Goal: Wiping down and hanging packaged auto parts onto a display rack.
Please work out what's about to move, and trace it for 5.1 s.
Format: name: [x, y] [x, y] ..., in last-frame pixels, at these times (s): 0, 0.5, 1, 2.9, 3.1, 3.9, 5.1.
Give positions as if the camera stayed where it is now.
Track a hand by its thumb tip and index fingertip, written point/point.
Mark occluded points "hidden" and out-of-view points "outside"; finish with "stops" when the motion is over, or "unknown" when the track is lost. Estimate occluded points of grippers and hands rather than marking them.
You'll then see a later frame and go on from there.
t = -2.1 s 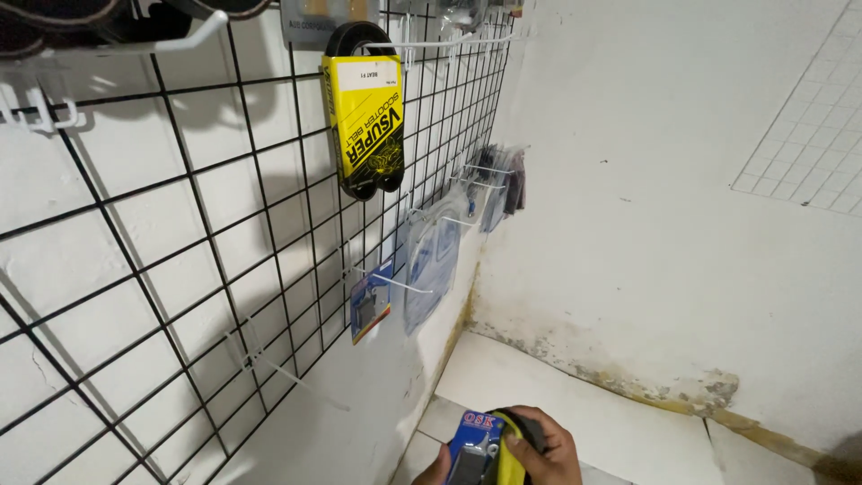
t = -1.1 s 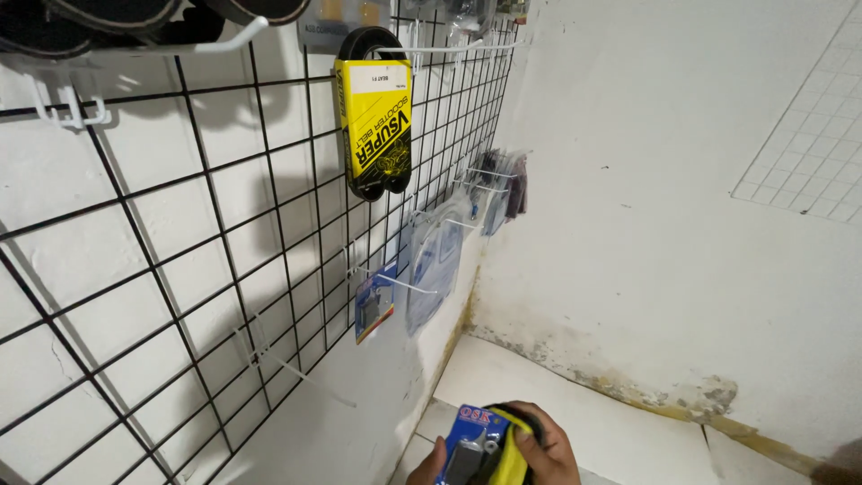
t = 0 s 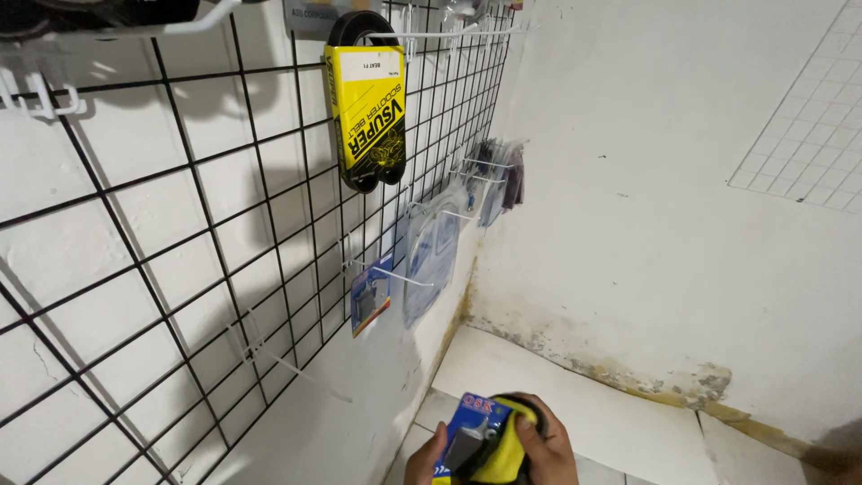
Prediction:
blue OSK brake pad package: [470, 436] [462, 403] [466, 351] hidden hidden [460, 358] [462, 369]
yellow and gray cleaning cloth: [506, 445] [503, 427] [468, 417] [466, 397] [458, 408] [462, 429] [464, 439]
left hand: [438, 429]/[465, 432] [425, 396]/[436, 400] [428, 364]/[451, 365] unknown
right hand: [518, 421]/[505, 402] [566, 370]/[532, 369] [442, 444]/[456, 394] [438, 420]/[449, 393] [435, 430]/[441, 411] [440, 449]/[441, 424] [472, 425]/[468, 414]

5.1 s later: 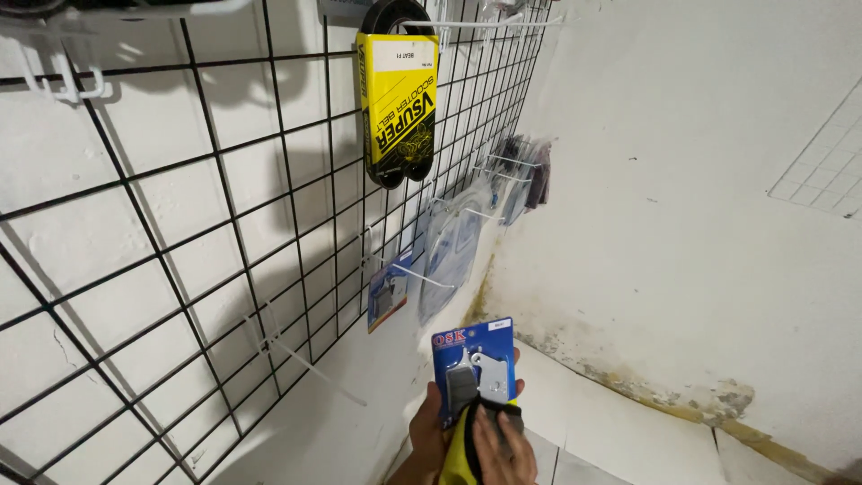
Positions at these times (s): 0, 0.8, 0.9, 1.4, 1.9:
blue OSK brake pad package: [475, 369] [490, 378] [495, 375] [474, 371] [475, 387]
yellow and gray cleaning cloth: [474, 442] [478, 436] [484, 431] [482, 443] [492, 435]
left hand: [430, 392]/[454, 388] [444, 399]/[470, 398] [450, 403]/[476, 401] [424, 384]/[470, 361] [432, 397]/[463, 391]
right hand: [483, 428]/[481, 417] [481, 434]/[492, 407] [456, 456]/[491, 404] [459, 466]/[475, 428] [484, 448]/[509, 390]

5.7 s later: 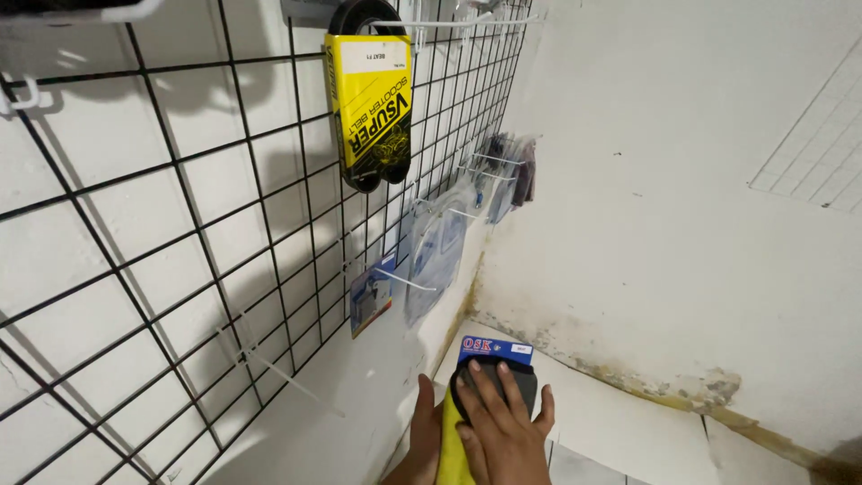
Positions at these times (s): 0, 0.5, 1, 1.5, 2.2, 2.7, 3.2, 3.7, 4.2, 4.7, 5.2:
blue OSK brake pad package: [494, 358] [498, 355] [502, 352] [479, 371] [487, 370] [491, 365] [495, 362] [465, 378] [465, 369] [469, 371] [470, 375]
yellow and gray cleaning cloth: [480, 411] [475, 402] [483, 406] [480, 428] [481, 433] [478, 418] [479, 425] [483, 454] [478, 461] [474, 458] [469, 474]
right hand: [457, 428]/[458, 384] [442, 441]/[438, 403] [463, 423]/[463, 375] [469, 450]/[474, 402] [447, 461]/[442, 416] [457, 428]/[462, 374] [474, 424]/[476, 372] [491, 457]/[496, 407] [480, 468]/[481, 426] [466, 473]/[458, 435] [472, 474]/[468, 434]

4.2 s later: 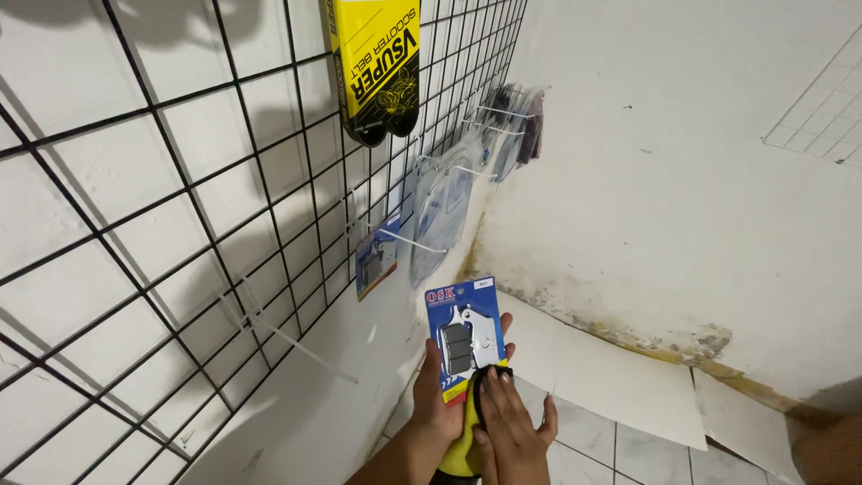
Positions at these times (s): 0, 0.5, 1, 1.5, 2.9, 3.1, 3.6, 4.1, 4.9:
blue OSK brake pad package: [466, 337] [469, 338] [470, 342] [484, 347] [480, 361] [463, 347] [493, 357] [494, 353] [496, 351]
yellow and gray cleaning cloth: [474, 424] [471, 422] [466, 437] [467, 428] [506, 422] [490, 423] [482, 439] [490, 431] [496, 409]
left hand: [429, 342]/[472, 309] [426, 343]/[478, 313] [424, 338]/[483, 317] [432, 339]/[495, 325] [444, 351]/[488, 343] [424, 344]/[465, 335] [455, 355]/[480, 355] [472, 389]/[458, 342] [471, 400]/[455, 338]
right hand: [477, 431]/[478, 392] [463, 436]/[456, 400] [469, 437]/[465, 399] [458, 441]/[454, 401] [522, 378]/[523, 342] [503, 408]/[497, 373] [521, 387]/[522, 360] [507, 399]/[516, 366] [514, 367]/[517, 353]

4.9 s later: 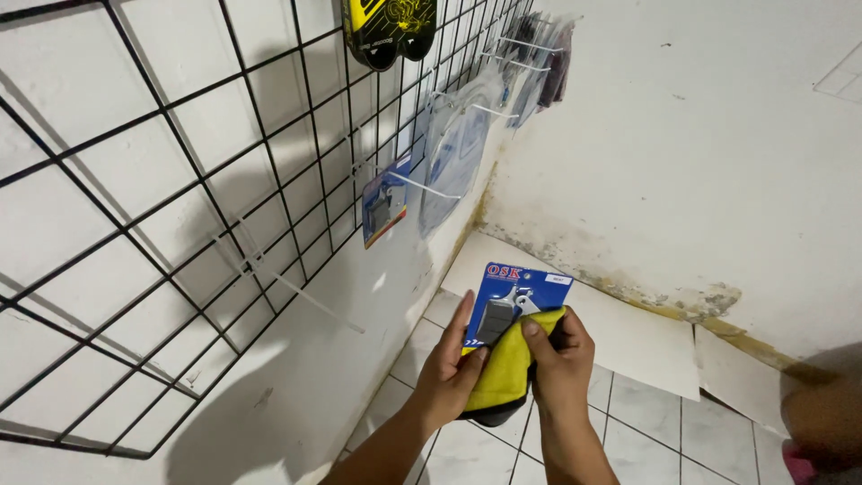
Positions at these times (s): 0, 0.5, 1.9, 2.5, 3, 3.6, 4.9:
blue OSK brake pad package: [512, 310] [512, 310] [524, 293] [525, 288] [527, 291] [518, 299] [504, 347]
yellow and gray cleaning cloth: [508, 368] [507, 373] [504, 359] [510, 363] [512, 363] [506, 369] [525, 398]
left hand: [483, 357]/[470, 295] [479, 360]/[476, 304] [485, 376]/[487, 314] [481, 377]/[485, 322] [485, 379]/[487, 325] [479, 368]/[483, 321] [472, 365]/[482, 321]
right hand: [530, 327]/[533, 313] [515, 332]/[527, 311] [483, 377]/[495, 324] [484, 371]/[496, 319] [487, 373]/[501, 319] [493, 371]/[508, 316] [558, 327]/[550, 309]

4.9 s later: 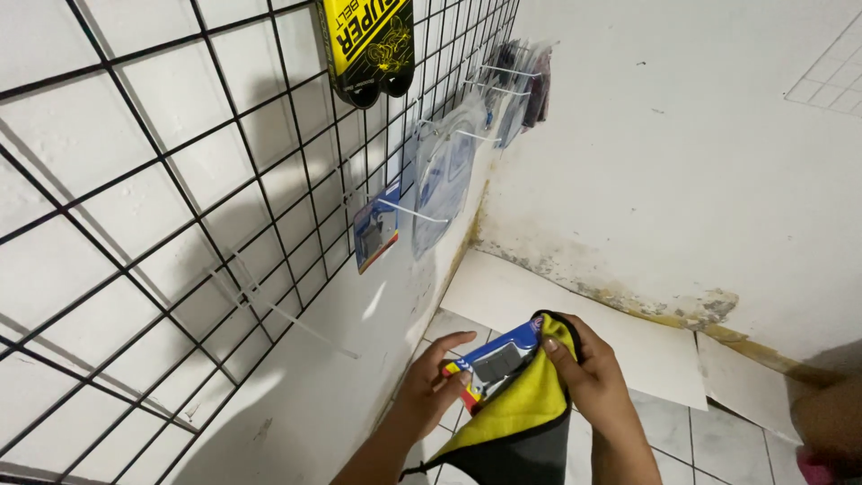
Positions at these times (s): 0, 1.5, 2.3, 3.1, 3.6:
blue OSK brake pad package: [496, 364] [478, 366] [471, 321] [453, 329] [461, 338]
yellow and gray cleaning cloth: [519, 414] [518, 417] [477, 403] [479, 398] [481, 394]
left hand: [466, 383]/[473, 339] [458, 374]/[459, 340] [438, 357]/[434, 300] [451, 358]/[401, 301] [459, 371]/[419, 317]
right hand: [547, 341]/[538, 324] [569, 347]/[541, 358] [524, 339]/[507, 345] [513, 378]/[504, 364] [507, 372]/[495, 364]

